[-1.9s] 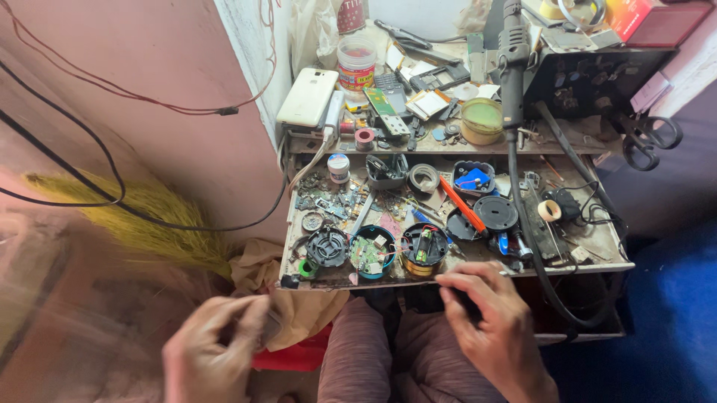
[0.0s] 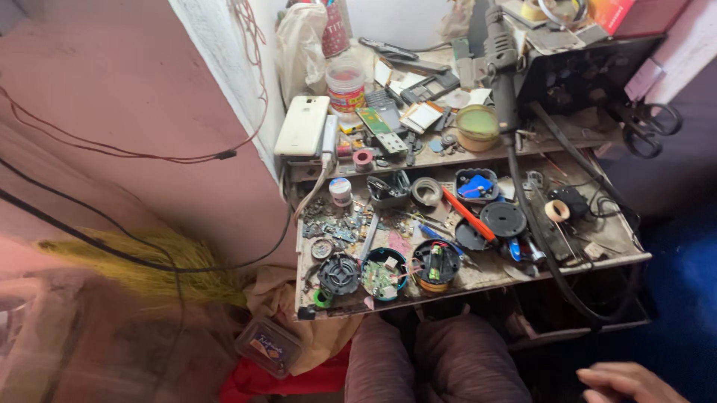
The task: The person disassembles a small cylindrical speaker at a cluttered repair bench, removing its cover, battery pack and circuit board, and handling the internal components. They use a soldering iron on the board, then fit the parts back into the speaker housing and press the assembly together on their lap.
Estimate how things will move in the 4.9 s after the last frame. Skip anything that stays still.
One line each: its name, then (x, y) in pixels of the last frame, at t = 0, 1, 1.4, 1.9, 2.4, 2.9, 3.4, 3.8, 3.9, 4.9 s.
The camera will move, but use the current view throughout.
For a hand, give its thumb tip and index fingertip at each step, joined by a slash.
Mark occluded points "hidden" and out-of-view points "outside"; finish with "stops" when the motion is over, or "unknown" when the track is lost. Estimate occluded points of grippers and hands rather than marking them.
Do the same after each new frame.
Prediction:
blue-handled soldering iron: hidden (550, 330) (523, 336) (484, 300) (470, 281) (456, 275) (452, 274) (473, 283) (467, 281) (443, 272)
small green circuit board: (381, 276) (392, 271) (397, 260) (399, 264) (401, 262) stops
left hand: (95, 356)/(57, 348) (404, 302)/(392, 283) (413, 268)/(406, 265) (413, 265)/(415, 255) (408, 262)/(414, 244) (399, 263)/(407, 239) (397, 262)/(405, 240) stops
right hand: (577, 386)/(585, 372) (580, 381)/(585, 370) (565, 383)/(567, 361) (512, 324)/(510, 300) (493, 304)/(490, 281) (479, 296)/(474, 273) (474, 295)/(468, 272) (498, 301)/(496, 280) (493, 301)/(490, 280) (461, 295)/(456, 270)

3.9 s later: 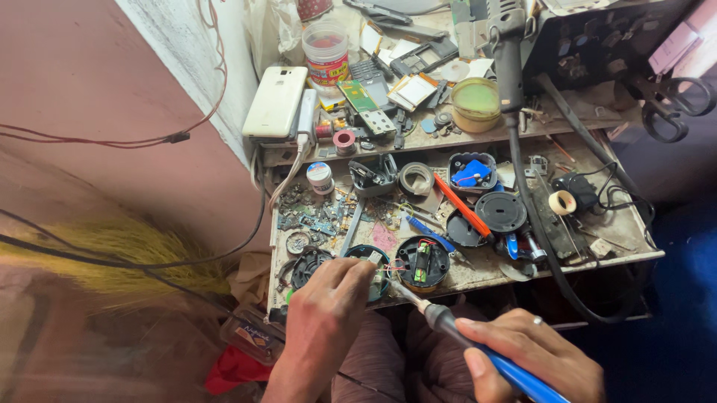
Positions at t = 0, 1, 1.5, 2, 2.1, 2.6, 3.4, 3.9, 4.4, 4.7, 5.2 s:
blue-handled soldering iron: (443, 319) (412, 309) (421, 316) (600, 302) (597, 292) (496, 251) (524, 237) (535, 249) (589, 308) (482, 309) (381, 289)
small green circuit board: (376, 266) (374, 264) (377, 265) (370, 275) (370, 275) (370, 275) (369, 281) (333, 296) (283, 314) (285, 315) (267, 316)
round black battery holder with battery: (421, 261) (421, 261) (421, 261) (421, 261) (421, 261) (421, 261) (446, 261) stops
gold cylindrical speaker housing: (422, 283) (422, 283) (422, 283) (422, 283) (422, 283) (422, 283) (448, 283) (442, 284) stops
left hand: (363, 282)/(371, 264) (361, 281)/(369, 266) (370, 275)/(368, 266) (411, 304)/(404, 299) (417, 316)/(409, 307) (396, 357)/(385, 338) (384, 331)/(337, 271) (356, 345)/(283, 289) (284, 379)/(212, 323) (278, 381)/(210, 323) (230, 393)/(198, 320)
right hand: (473, 347)/(470, 320) (433, 338)/(427, 308) (459, 358)/(455, 328) (638, 384)/(637, 340) (620, 372)/(622, 325) (429, 335)/(467, 289) (431, 314)/(480, 265) (436, 330)/(492, 279) (438, 373)/(514, 354) (399, 385)/(436, 365) (356, 359)/(360, 342)

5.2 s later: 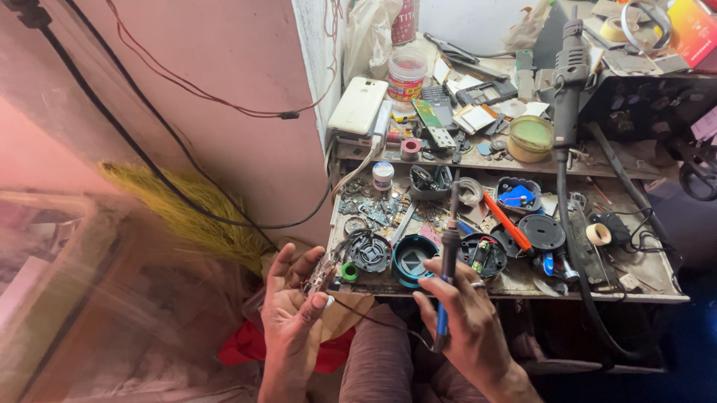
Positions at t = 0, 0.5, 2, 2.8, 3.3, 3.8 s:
blue-handled soldering iron: (450, 243) (415, 238) (498, 289) (528, 302) (432, 287) (375, 344)
small green circuit board: (323, 272) (303, 236) (359, 218) (387, 213) stops
left hand: (320, 297)/(291, 246) (304, 259)/(267, 214) (386, 232)/(348, 188) (392, 225)/(387, 184) outside/(394, 383) outside/(315, 393)
right hand: (416, 300)/(429, 278) (418, 292)/(408, 276) (461, 323)/(472, 324) (484, 338)/(496, 337) (421, 351)/(408, 316) outside/(336, 395)

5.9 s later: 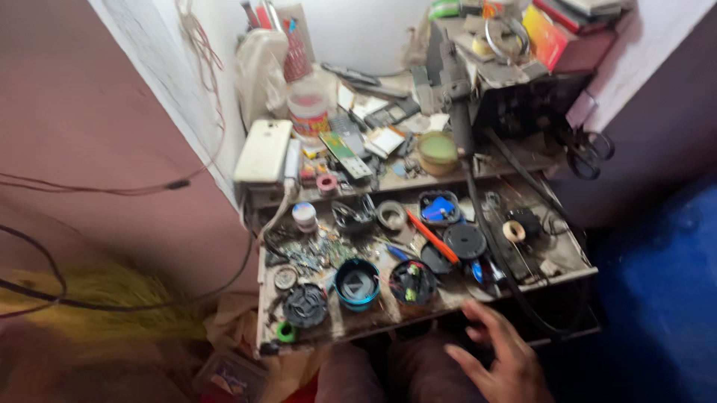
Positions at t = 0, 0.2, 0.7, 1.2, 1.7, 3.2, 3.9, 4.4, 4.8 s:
round black battery holder with battery: (412, 281) (412, 281) (425, 297) (412, 297) (385, 290) (427, 293) (402, 262) (325, 336) outside
gold cylindrical speaker housing: (413, 299) (413, 299) (432, 312) (435, 320) (434, 305) (428, 320) (430, 309) (437, 299) (437, 299)
right hand: (455, 348)/(474, 302) (422, 337)/(460, 279) (427, 343)/(469, 290) (437, 370)/(471, 316) (436, 356)/(477, 310) (440, 343)/(442, 318) (443, 326)/(445, 317) (488, 347)/(492, 317) outside

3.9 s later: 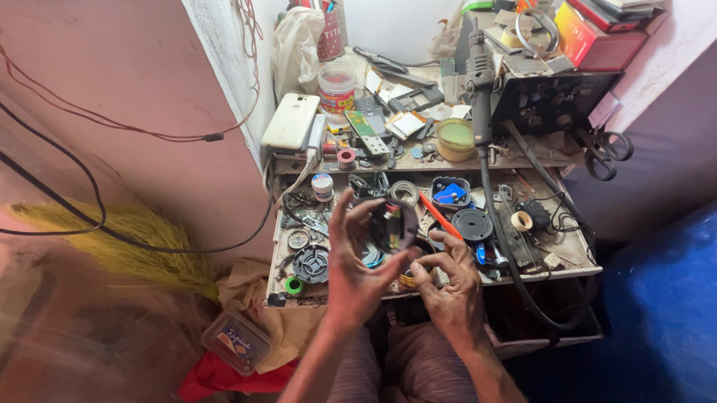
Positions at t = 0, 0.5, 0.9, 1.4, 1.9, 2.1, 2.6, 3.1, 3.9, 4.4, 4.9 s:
round black battery holder with battery: (393, 225) (315, 278) outside outside outside outside outside outside outside outside outside
left hand: (417, 255)/(349, 189) (338, 306)/(261, 242) outside/(198, 378) outside outside outside outside outside outside outside outside
right hand: (415, 269)/(418, 262) (448, 283)/(455, 257) outside/(420, 379) outside outside outside outside outside outside outside outside

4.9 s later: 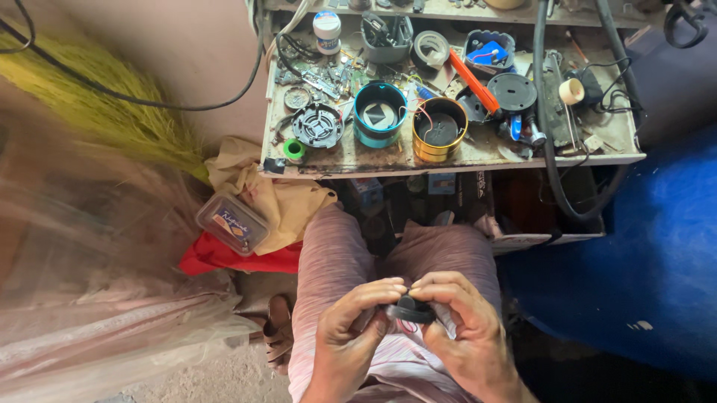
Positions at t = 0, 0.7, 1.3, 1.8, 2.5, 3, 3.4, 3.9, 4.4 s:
round black battery holder with battery: (410, 308) (398, 298) (401, 300) (398, 296) (395, 261) (393, 261) (390, 255) (388, 231) (387, 219)
left hand: (390, 317)/(396, 299) (385, 311)/(379, 276) (376, 305)/(384, 284) (377, 292)/(383, 272) (368, 254)/(379, 239) (369, 254)/(375, 237) (368, 250)/(375, 235) (365, 229)/(372, 211) (365, 232)/(368, 200)
right hand: (427, 327)/(416, 298) (426, 314)/(416, 292) (436, 302)/(418, 294) (420, 310)/(410, 277) (403, 300)/(403, 237) (403, 295)/(406, 233) (398, 291)/(406, 229) (389, 266)/(415, 201) (383, 251)/(406, 188)

